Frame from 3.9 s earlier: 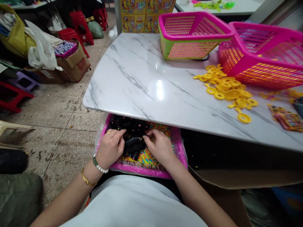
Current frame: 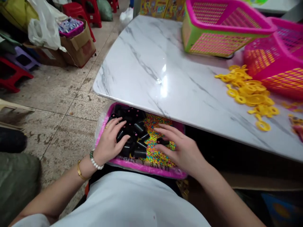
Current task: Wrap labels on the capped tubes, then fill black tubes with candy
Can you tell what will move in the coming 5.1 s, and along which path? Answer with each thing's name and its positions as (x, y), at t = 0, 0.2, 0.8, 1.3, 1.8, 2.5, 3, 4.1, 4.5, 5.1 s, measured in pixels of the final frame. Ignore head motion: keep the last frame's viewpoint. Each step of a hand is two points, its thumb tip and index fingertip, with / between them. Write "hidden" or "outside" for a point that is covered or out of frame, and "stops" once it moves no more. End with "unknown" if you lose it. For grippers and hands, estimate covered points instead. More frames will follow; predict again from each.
black tube with pink tip: hidden hidden hidden (159, 149) (159, 142) (163, 143) (167, 143) (175, 143) (186, 136) (188, 51)
black tube with pink tip: (163, 141) (162, 145) (157, 144) (172, 143) (157, 129) (162, 144) (172, 144) (185, 144) (194, 143) (191, 60)
left hand: (128, 135)/(128, 123) (138, 139)/(139, 130) (153, 149)/(157, 139) (156, 154)/(156, 148) (158, 144)/(154, 140) (156, 146)/(157, 142) (162, 147)/(165, 141) (170, 149)/(172, 138) (169, 139)/(177, 132) (181, 63)/(178, 61)
right hand: (155, 145)/(151, 131) (164, 146)/(158, 140) (164, 145)/(155, 141) (174, 144)/(168, 134) (169, 136)/(158, 131) (170, 143)/(163, 139) (174, 146)/(168, 139) (179, 150)/(176, 138) (189, 147)/(188, 133) (185, 67)/(186, 68)

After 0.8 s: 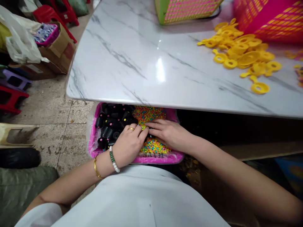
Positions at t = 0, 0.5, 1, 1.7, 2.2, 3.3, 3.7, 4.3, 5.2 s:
stacked pink and green baskets: (189, 9) (189, 9) (189, 9) (189, 9) (189, 9) (189, 9) (189, 9) (189, 9) outside
black tube with pink tip: hidden (149, 140) (148, 132) (148, 133) (149, 133) (150, 133) (150, 125) (152, 37) (156, 29)
black tube with pink tip: (151, 134) (163, 130) (147, 119) (154, 133) (162, 132) (167, 130) (169, 128) (163, 37) (163, 26)
left hand: (144, 141)/(147, 130) (149, 145)/(148, 138) (149, 134)/(146, 131) (149, 137)/(149, 132) (150, 137)/(152, 131) (151, 138)/(153, 127) (146, 129)/(150, 120) (155, 43)/(151, 41) (160, 34)/(149, 28)
right hand: (156, 134)/(146, 132) (161, 132)/(156, 123) (158, 124)/(147, 122) (161, 131)/(154, 128) (163, 134)/(156, 128) (161, 138)/(158, 126) (165, 133)/(160, 119) (158, 46)/(161, 47) unknown

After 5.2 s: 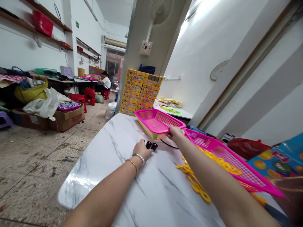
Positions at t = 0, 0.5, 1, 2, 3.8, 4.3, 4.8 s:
stacked pink and green baskets: (157, 126) (153, 123) (138, 119) (145, 127) (140, 120) (138, 123) (139, 123)

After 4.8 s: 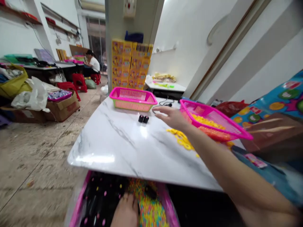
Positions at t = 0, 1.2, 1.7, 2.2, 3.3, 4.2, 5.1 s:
black tube with pink tip: hidden (139, 202) (136, 200) (143, 212) (138, 206) hidden (141, 196)
black tube with yellow tip: (151, 192) (150, 190) (151, 200) (154, 212) (157, 211) (158, 206) (166, 199)
left hand: (131, 206)/(135, 201) (135, 204)/(140, 191) (133, 206)/(132, 207) (140, 222)/(143, 208) (134, 206)/(135, 204) (138, 217)/(136, 217) (135, 198)/(139, 186)
right hand: (156, 116)/(151, 111) (151, 197)/(148, 180) (153, 200)/(149, 201) (159, 218)/(153, 207) (156, 219)/(152, 203) (158, 215)/(155, 200) (164, 202)/(160, 189)

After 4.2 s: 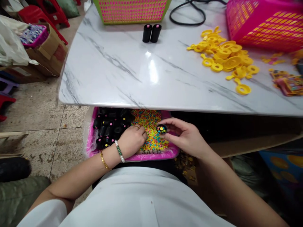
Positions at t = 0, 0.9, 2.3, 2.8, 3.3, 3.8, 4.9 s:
black tube with pink tip: hidden (138, 120) (147, 24) stops
black tube with yellow tip: (161, 129) (172, 119) (157, 24) stops
black tube with yellow tip: hidden hidden hidden hidden hidden (139, 118) (154, 135)
left hand: (143, 137)/(142, 138) (135, 124)/(139, 113) (116, 57)/(121, 59) (131, 148)/(128, 144) (132, 152)/(135, 150) (133, 148)/(132, 147) (141, 139)/(144, 138)
right hand: (161, 135)/(159, 125) (167, 124)/(165, 113) (182, 39)/(178, 34) (158, 132)/(152, 127) (152, 131)/(148, 128) (138, 121)/(132, 115) (156, 135)/(150, 133)

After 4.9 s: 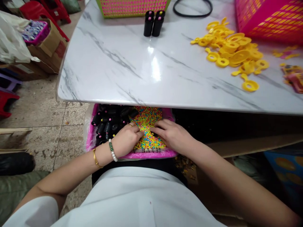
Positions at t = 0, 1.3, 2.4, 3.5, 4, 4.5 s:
black tube with pink tip: hidden (142, 138) hidden (111, 42) (144, 17) (149, 9)
black tube with yellow tip: (154, 133) (157, 138) (154, 132) (178, 40) (162, 15) (159, 9)
left hand: (141, 137)/(143, 137) (141, 142)/(145, 134) (142, 138)/(142, 139) (118, 51)/(115, 46) (145, 19)/(142, 22) (110, 38)/(113, 40)
right hand: (157, 133)/(150, 132) (161, 140)/(154, 133) (152, 138)/(151, 127) (174, 46)/(176, 40) (162, 18)/(164, 21) unknown

